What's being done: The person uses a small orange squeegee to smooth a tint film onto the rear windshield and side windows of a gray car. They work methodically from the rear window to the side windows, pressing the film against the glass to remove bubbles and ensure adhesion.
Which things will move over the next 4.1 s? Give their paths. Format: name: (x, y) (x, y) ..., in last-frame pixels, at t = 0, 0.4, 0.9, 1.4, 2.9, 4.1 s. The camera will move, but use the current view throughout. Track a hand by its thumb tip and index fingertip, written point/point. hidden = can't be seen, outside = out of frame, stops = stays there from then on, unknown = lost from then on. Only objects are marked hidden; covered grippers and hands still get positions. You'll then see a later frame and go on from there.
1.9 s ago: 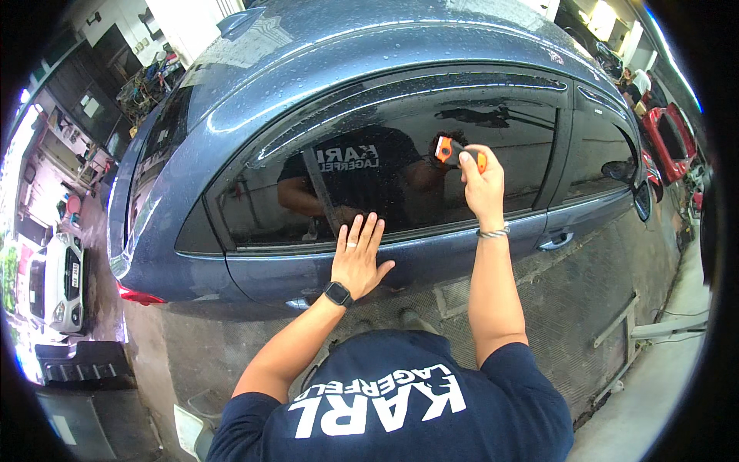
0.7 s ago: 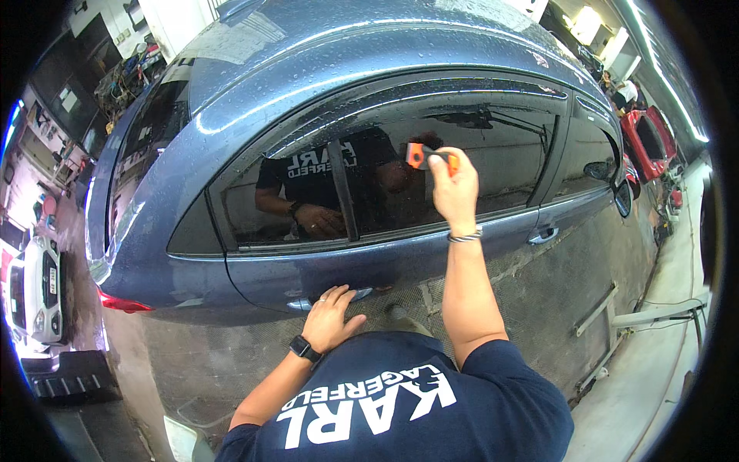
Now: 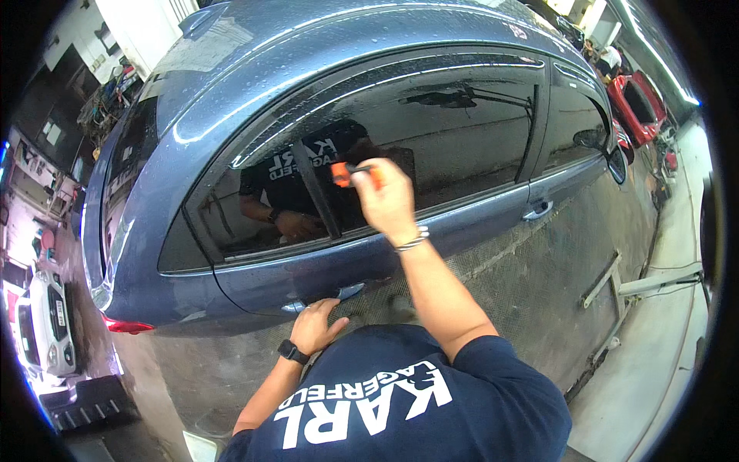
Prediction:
small orange and black squeegee scraper: (354, 176) (405, 165) (419, 171) (431, 171) (410, 196) (442, 191)
left hand: (344, 320)/(336, 301) (335, 326)/(326, 307) (331, 328)/(321, 310) (324, 327)/(314, 310) (330, 326)/(321, 308) (324, 318)/(314, 302)
right hand: (369, 173)/(372, 169) (406, 164)/(409, 161) (420, 171)/(422, 169) (433, 171)/(434, 171) (412, 197)/(416, 195) (443, 191)/(444, 190)

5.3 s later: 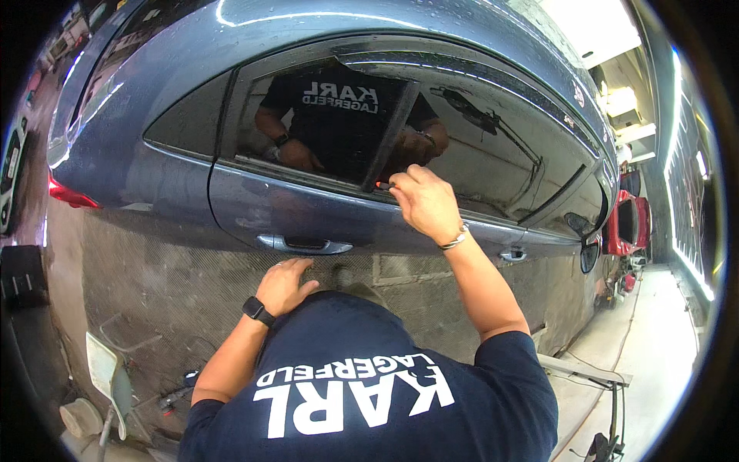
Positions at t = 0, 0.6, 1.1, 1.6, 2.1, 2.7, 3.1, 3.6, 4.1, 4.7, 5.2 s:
small orange and black squeegee scraper: (389, 186) (391, 178) (402, 174) (395, 177) (400, 190) (420, 179) (418, 195) (428, 196) (441, 187) (459, 179) (462, 181)
left hand: (315, 283)/(309, 260) (309, 287)/(303, 264) (316, 285)/(310, 262) (319, 285)/(313, 262) (321, 286)/(315, 263) (326, 286)/(322, 264) (332, 289)/(328, 266) (339, 288)/(334, 267) (341, 288)/(337, 266) (342, 286)/(339, 263) (347, 288)/(343, 266)
right hand: (394, 191)/(396, 183) (398, 186)/(399, 180) (409, 178)/(412, 172) (404, 183)/(407, 177) (406, 195)/(408, 188) (425, 187)/(428, 181) (422, 199)/(425, 194) (434, 198)/(436, 195) (449, 190)/(452, 187) (464, 185)/(466, 182) (468, 187)/(470, 183)

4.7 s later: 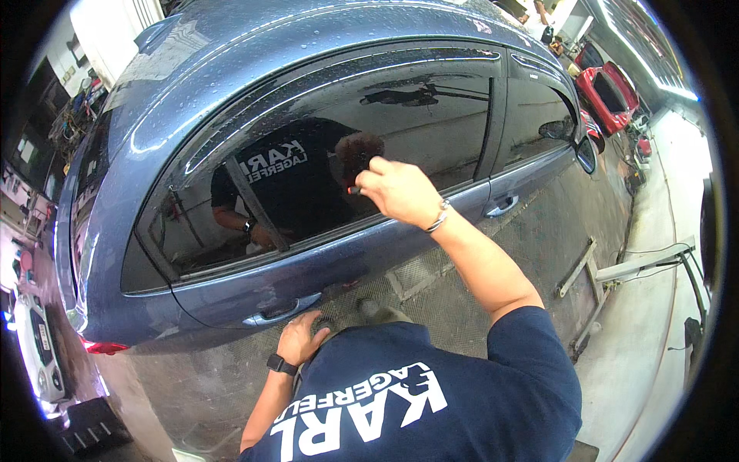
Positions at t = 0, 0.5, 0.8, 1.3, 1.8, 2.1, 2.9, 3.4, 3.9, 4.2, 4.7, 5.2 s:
small orange and black squeegee scraper: (358, 191) (364, 189) (374, 204) (435, 257) (452, 258) (434, 255) (410, 254) (411, 262) (415, 253) (338, 216) (322, 203) (448, 159)
left hand: (327, 331)/(317, 313) (332, 331)/(323, 313) (326, 306)/(319, 274) (339, 236)/(341, 190) (345, 238)/(345, 191) (322, 248)/(319, 199) (377, 205)/(381, 155) (399, 206)/(411, 161) (387, 157)/(393, 126) (251, 17)/outside (210, 36)/(194, 17) (182, 40)/(171, 27)
right hand: (367, 193)/(367, 188) (373, 192)/(373, 186) (385, 209)/(384, 202) (435, 259)/(435, 256) (457, 258)/(453, 256) (439, 256)/(436, 253) (411, 255)/(412, 252) (412, 267)/(411, 255) (421, 251)/(416, 249) (346, 215)/(340, 215) (328, 202)/(321, 199) (453, 160)/(447, 157)

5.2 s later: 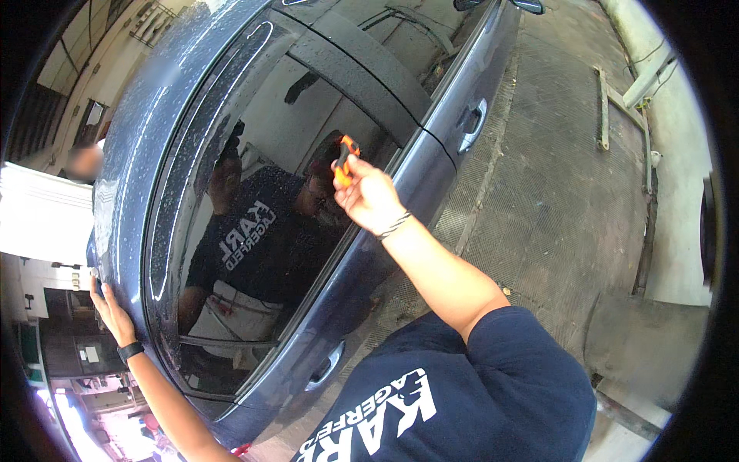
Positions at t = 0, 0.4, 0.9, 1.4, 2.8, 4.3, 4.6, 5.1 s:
small orange and black squeegee scraper: (345, 161) (365, 140) (260, 313) (339, 146) (255, 311) (306, 151) (248, 291) (361, 84)
left hand: (102, 284)/(91, 275) (102, 287)/(91, 280) (104, 286)/(94, 277) (104, 287)/(95, 279) (104, 285)/(95, 278) (114, 279)/(99, 279) (118, 295)/(104, 300) (116, 289)/(103, 302)
right hand: (352, 157)/(343, 160) (372, 136)/(361, 141) (261, 310)/(259, 311) (348, 141)/(339, 145) (253, 304)/(253, 309) (314, 140)/(305, 147) (250, 275)/(251, 280) (359, 77)/(340, 81)

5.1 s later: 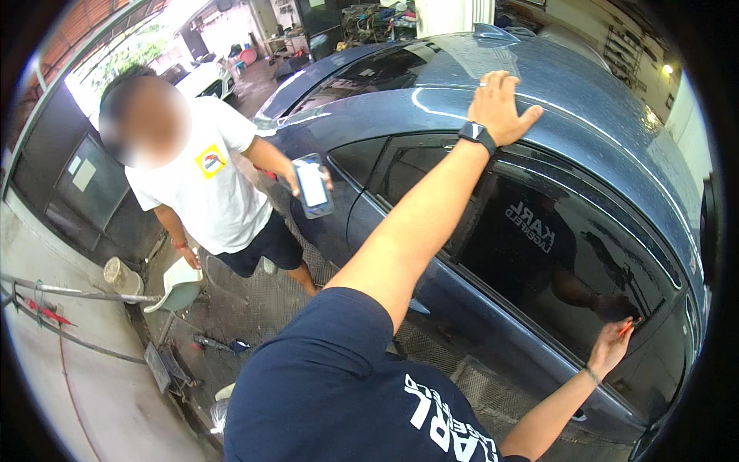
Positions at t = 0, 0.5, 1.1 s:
small orange and black squeegee scraper: (626, 329) (536, 354) (523, 341)
left hand: (538, 110)/(514, 80) (548, 110)/(528, 90) (551, 110)/(530, 90)
right hand: (630, 328)/(630, 314) (544, 357)/(537, 351) (530, 344)/(525, 338)

